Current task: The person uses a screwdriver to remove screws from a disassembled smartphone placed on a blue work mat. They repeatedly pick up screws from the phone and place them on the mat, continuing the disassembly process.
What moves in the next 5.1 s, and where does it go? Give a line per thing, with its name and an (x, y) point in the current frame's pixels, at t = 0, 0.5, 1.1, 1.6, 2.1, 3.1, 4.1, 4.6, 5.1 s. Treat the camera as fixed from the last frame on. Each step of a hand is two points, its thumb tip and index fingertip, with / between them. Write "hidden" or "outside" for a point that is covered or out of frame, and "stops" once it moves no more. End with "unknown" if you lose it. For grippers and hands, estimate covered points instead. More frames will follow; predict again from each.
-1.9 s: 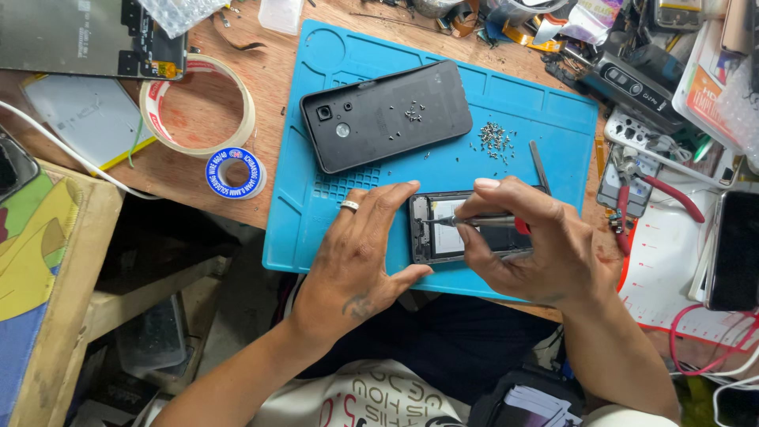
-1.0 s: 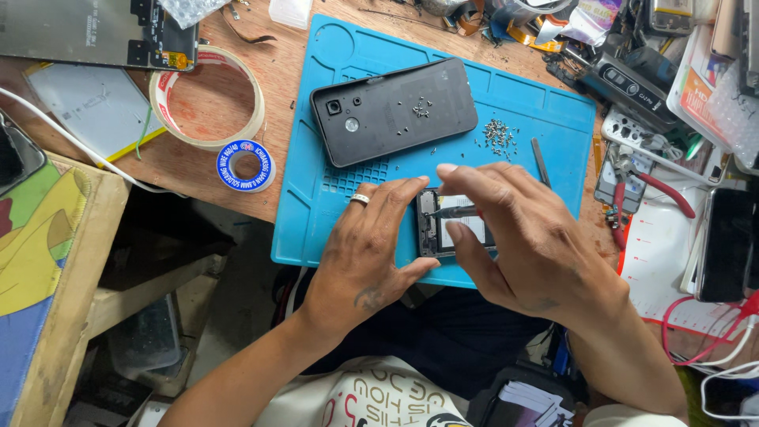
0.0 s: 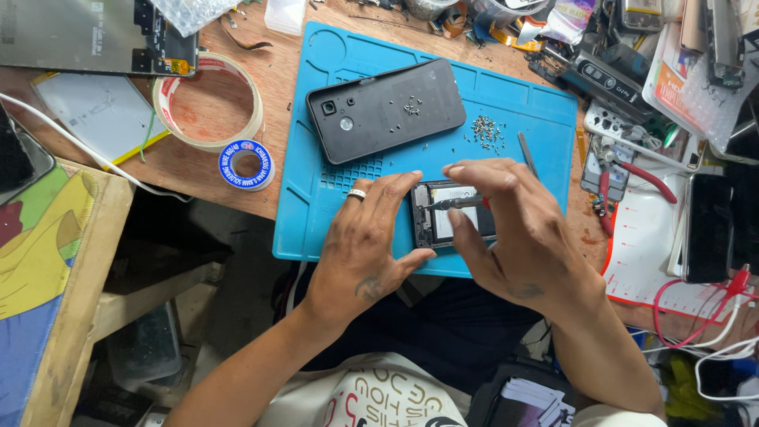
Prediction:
silver precision screwdriver with red cap: (457, 204) (459, 204) (461, 205) (570, 175) (570, 158) (521, 196) (512, 202) (595, 148) (592, 144)
left hand: (432, 260)/(417, 175) (434, 263)/(414, 174) (437, 263)/(417, 175) (433, 261)/(416, 172) (429, 257)/(421, 171) (434, 222)/(422, 198) (431, 224)/(423, 215) (437, 191)/(431, 194) (453, 166)/(441, 167)
right hand: (454, 216)/(470, 186) (430, 218)/(462, 181) (433, 214)/(461, 178) (522, 175)/(584, 149) (544, 155)/(594, 130) (502, 202)/(554, 164) (494, 209)/(544, 166) (569, 148)/(628, 134) (565, 139)/(623, 128)

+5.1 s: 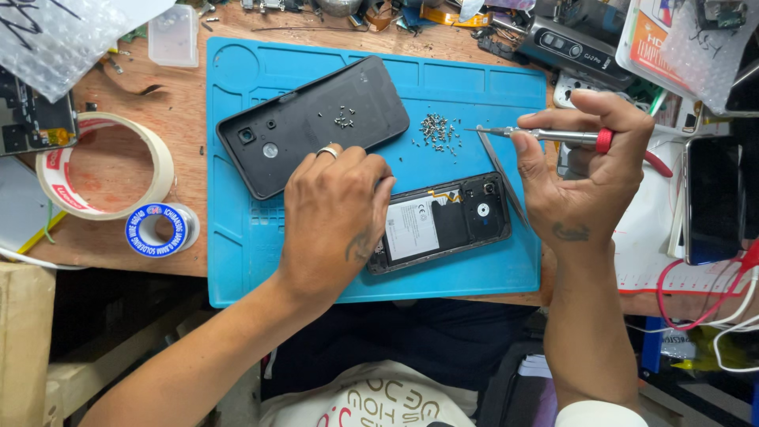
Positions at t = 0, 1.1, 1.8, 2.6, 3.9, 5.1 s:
silver precision screwdriver with red cap: (548, 135) (519, 155) (519, 166) (528, 164) (491, 116) (508, 142)
left hand: (393, 183)/(380, 186) (421, 192)/(403, 167) (415, 191)/(407, 179) (414, 191)/(412, 176) (393, 171)/(388, 168) (403, 176)/(399, 163)
right hand: (518, 131)/(580, 114) (503, 155)/(562, 120) (505, 169)/(566, 133) (513, 164)/(579, 132) (472, 119)/(518, 96) (500, 149)/(547, 102)

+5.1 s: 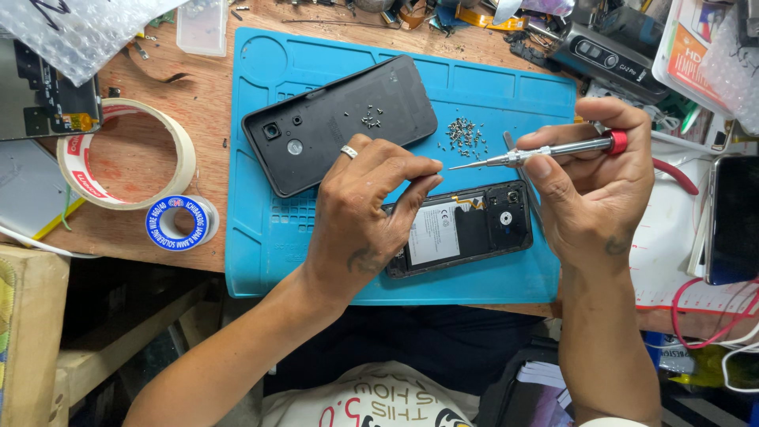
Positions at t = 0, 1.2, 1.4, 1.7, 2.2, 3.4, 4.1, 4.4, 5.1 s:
silver precision screwdriver with red cap: (542, 153) (536, 177) (539, 177) (538, 173) (544, 177) (460, 290) (431, 292) (413, 284) (419, 283)
left hand: (436, 183)/(433, 170) (431, 187)/(427, 180) (430, 191)/(429, 181) (433, 193)/(430, 162) (368, 224)/(375, 200) (355, 248)/(359, 228) (352, 246)/(359, 223) stops
right hand: (535, 160)/(585, 114) (521, 183)/(591, 139) (517, 184)/(588, 146) (519, 175)/(593, 142) (524, 179)/(599, 148) (439, 282)/(473, 259) (416, 288)/(427, 255) (393, 284)/(397, 242) (405, 280)/(418, 257)

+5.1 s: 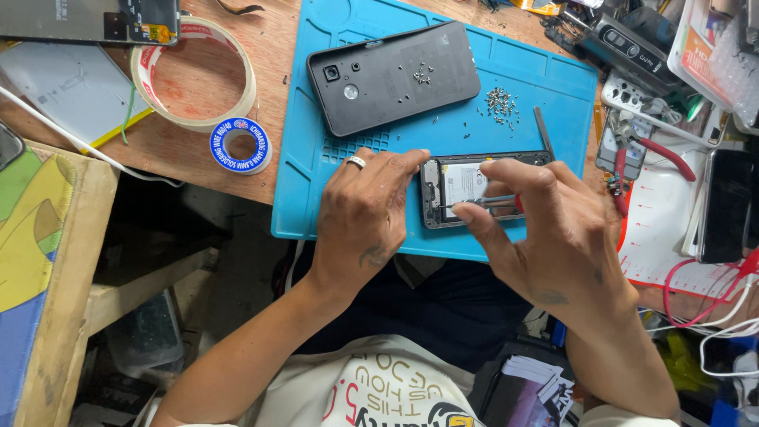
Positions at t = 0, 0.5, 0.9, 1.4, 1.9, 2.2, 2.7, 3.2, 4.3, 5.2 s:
silver precision screwdriver with red cap: (486, 203) (485, 207) (486, 211) (483, 213) (530, 190) (524, 179) (633, 105) (625, 97) (599, 88) (621, 92)
left hand: (408, 175)/(422, 151) (407, 175)/(423, 150) (408, 174)/(423, 151) (409, 176)/(422, 152) (432, 206)/(431, 178) (439, 198)/(430, 191) (442, 181)/(439, 179) (473, 120)/(480, 119) (493, 83)/(509, 73) (509, 107)/(502, 105)
right hand: (466, 205)/(495, 171) (466, 207)/(501, 176) (462, 212)/(491, 187) (465, 228)/(493, 179) (505, 192)/(564, 147) (501, 179)/(562, 139) (600, 116)/(689, 77) (593, 96)/(674, 64) (570, 87)/(639, 52) (586, 92)/(663, 55)

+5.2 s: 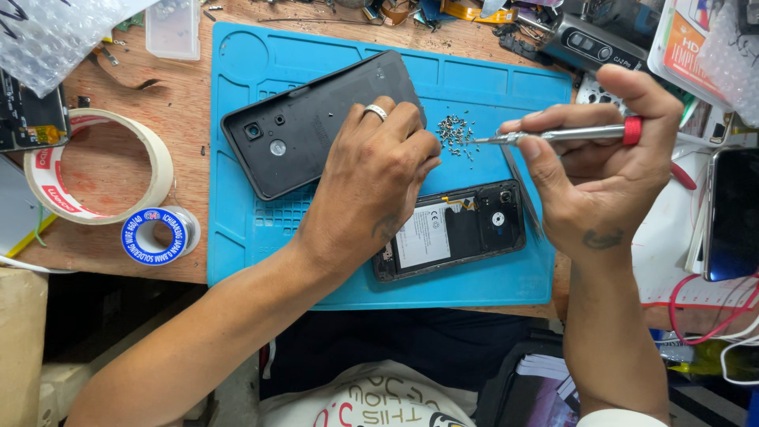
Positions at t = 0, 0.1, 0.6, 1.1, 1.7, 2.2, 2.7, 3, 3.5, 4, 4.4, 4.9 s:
silver precision screwdriver with red cap: (560, 135) (558, 132) (535, 129) (546, 135) (565, 141) (569, 140) (550, 159) (549, 164) (547, 165) (550, 163) (545, 152) (544, 156)
left hand: (436, 162)/(429, 161) (424, 163)/(428, 158) (416, 143)/(425, 143) (440, 163)/(434, 141) (454, 180)/(434, 172) (425, 167)/(412, 163) (444, 183)/(435, 174) (438, 181)/(438, 174) (444, 183)/(438, 174) (447, 186)/(437, 174) (448, 190)/(435, 171) (414, 155)/(414, 152)
right hand: (523, 134)/(601, 93) (525, 127)/(600, 91) (504, 125)/(570, 86) (523, 136)/(595, 88) (540, 143)/(616, 93) (544, 145)/(621, 100) (524, 162)/(605, 116) (525, 167)/(604, 118) (523, 165)/(598, 120) (526, 164)/(602, 119) (537, 149)/(593, 96) (550, 149)/(586, 98)

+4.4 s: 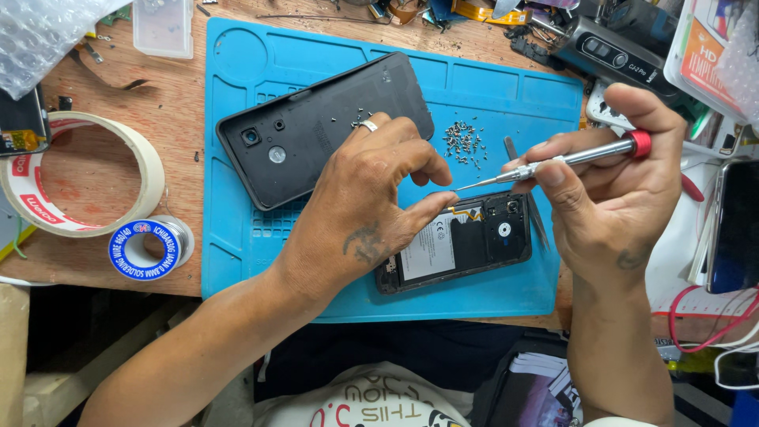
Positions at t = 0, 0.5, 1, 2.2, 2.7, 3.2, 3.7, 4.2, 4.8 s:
silver precision screwdriver with red cap: (556, 164) (555, 168) (487, 250) (394, 292) (389, 301) (398, 299) (410, 301) (392, 313) (402, 308)
left hand: (454, 203)/(441, 183) (420, 165)/(420, 162) (390, 132)/(390, 134) (380, 118)/(377, 126) (374, 113)/(365, 119) (375, 107)/(357, 120) (376, 108)/(359, 114) stops
right hand: (549, 162)/(610, 106) (564, 162)/(601, 108) (467, 252)/(539, 204) (404, 301)/(385, 275) (395, 300)/(380, 263) (394, 305)/(399, 277) (394, 292)/(408, 274) (387, 320)/(390, 306) (392, 313)/(408, 296)

